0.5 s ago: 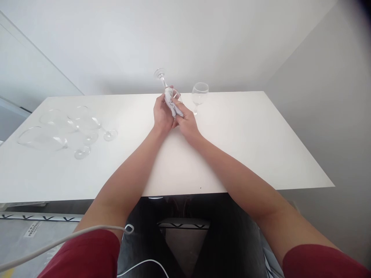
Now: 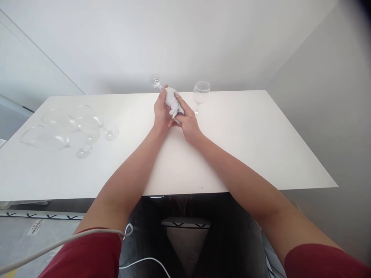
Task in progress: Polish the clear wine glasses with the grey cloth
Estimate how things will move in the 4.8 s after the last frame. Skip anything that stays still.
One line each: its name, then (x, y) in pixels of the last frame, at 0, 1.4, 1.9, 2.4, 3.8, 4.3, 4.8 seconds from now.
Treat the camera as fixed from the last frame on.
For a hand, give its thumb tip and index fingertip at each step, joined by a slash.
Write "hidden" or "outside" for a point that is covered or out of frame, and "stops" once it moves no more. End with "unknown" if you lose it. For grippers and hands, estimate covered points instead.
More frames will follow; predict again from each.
clear wine glass: (166, 94) hidden (161, 98) (164, 103) (168, 104) stops
light grey cloth: (173, 103) (176, 102) (179, 110) (178, 103) (170, 115) (173, 113) (175, 105)
right hand: (175, 117)/(172, 95) (182, 105)/(177, 100) (189, 101)/(188, 109) (187, 107)/(187, 110) (166, 121)/(172, 94) (167, 117)/(174, 100) (171, 109)/(176, 103)

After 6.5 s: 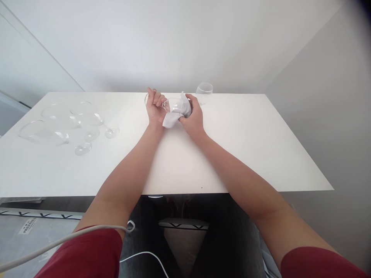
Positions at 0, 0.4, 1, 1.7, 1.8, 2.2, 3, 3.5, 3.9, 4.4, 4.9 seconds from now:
light grey cloth: (179, 110) (176, 111) (167, 106) (173, 107) (169, 109) (171, 112) (170, 115) (171, 110) (176, 111) (170, 111) (171, 110)
left hand: (136, 85)/(155, 92) (133, 86)/(150, 89) (138, 88)/(152, 103) (138, 85)/(153, 94) (138, 86)/(152, 94) (141, 85)/(155, 99) (156, 88)/(154, 104) (151, 89)/(154, 102) (150, 85)/(159, 96) (146, 87)/(157, 91) (151, 85)/(158, 93)
right hand: (178, 117)/(183, 98) (177, 110)/(174, 102) (172, 120)/(165, 125) (174, 110)/(171, 106) (172, 113)/(168, 111) (172, 107)/(179, 105) (164, 118)/(172, 107) (168, 111)/(174, 109) (167, 111)/(175, 111) (163, 123)/(172, 107) (166, 121)/(174, 109)

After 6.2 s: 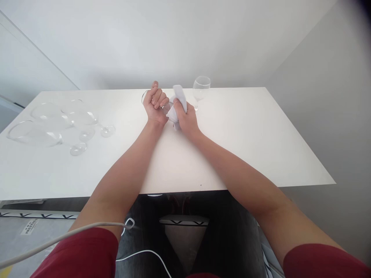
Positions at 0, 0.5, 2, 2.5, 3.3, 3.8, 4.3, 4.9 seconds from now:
light grey cloth: (177, 104) (180, 109) (171, 108) (163, 111) (168, 107) (171, 108) (179, 110) (171, 107)
left hand: (152, 84)/(155, 89) (149, 81)/(155, 86) (153, 82)/(154, 99) (155, 84)/(151, 100) unknown
right hand: (174, 97)/(176, 110) (180, 94)/(178, 108) (162, 110)/(170, 111) (161, 122)/(166, 105) (161, 113)/(171, 112) (163, 106)/(172, 111) (176, 94)/(176, 110) (161, 115)/(171, 112)

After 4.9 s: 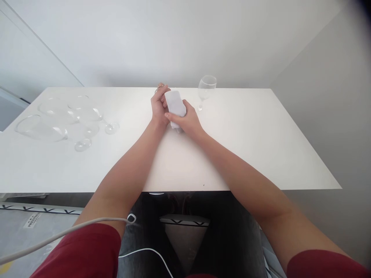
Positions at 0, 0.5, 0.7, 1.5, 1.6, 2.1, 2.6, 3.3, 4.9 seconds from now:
light grey cloth: (176, 106) (178, 107) (183, 110) (182, 113) (182, 113) (181, 113) (181, 113) (181, 114) (166, 110)
left hand: (158, 80)/(163, 94) (163, 84)/(162, 97) (159, 81)/(162, 97) (145, 79)/(159, 97) (143, 80)/(159, 97) (142, 78)/(160, 95) (145, 77)/(161, 95) (151, 77)/(164, 91) unknown
right hand: (166, 114)/(176, 110) (169, 106)/(175, 110) (177, 96)/(177, 108) (179, 104)/(179, 111) (179, 104)/(179, 111) (176, 101)/(180, 113) (176, 101)/(178, 112) (176, 99)/(175, 111) (166, 111)/(165, 95)

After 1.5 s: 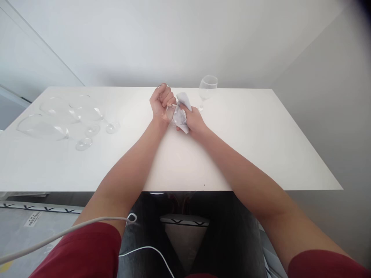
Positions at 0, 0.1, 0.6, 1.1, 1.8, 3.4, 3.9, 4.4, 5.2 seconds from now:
clear wine glass: (172, 109) (171, 109) (171, 110) (171, 110) (173, 110) hidden (163, 96) (161, 101) (169, 91)
light grey cloth: (182, 113) (182, 113) (181, 113) (182, 112) (181, 113) (166, 110) (174, 105) (172, 107) (179, 102)
left hand: (146, 79)/(159, 97) (144, 79)/(160, 97) (143, 78)/(161, 95) (146, 76)/(161, 95) (151, 77)/(165, 91) unknown
right hand: (180, 104)/(180, 111) (179, 104)/(179, 111) (176, 101)/(180, 113) (176, 101)/(179, 112) (177, 98)/(176, 110) (166, 111)/(166, 95) (167, 111)/(176, 84) (171, 110)/(169, 98) (189, 89)/(179, 99)

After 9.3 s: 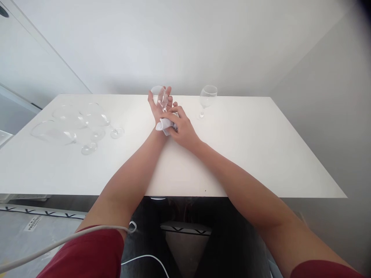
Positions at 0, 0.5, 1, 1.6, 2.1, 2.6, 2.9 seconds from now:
clear wine glass: (162, 101) (168, 102) (174, 102) stops
left hand: (148, 86)/(167, 86) (156, 85)/(173, 92) (163, 84)/(178, 91) (161, 84)/(177, 93) stops

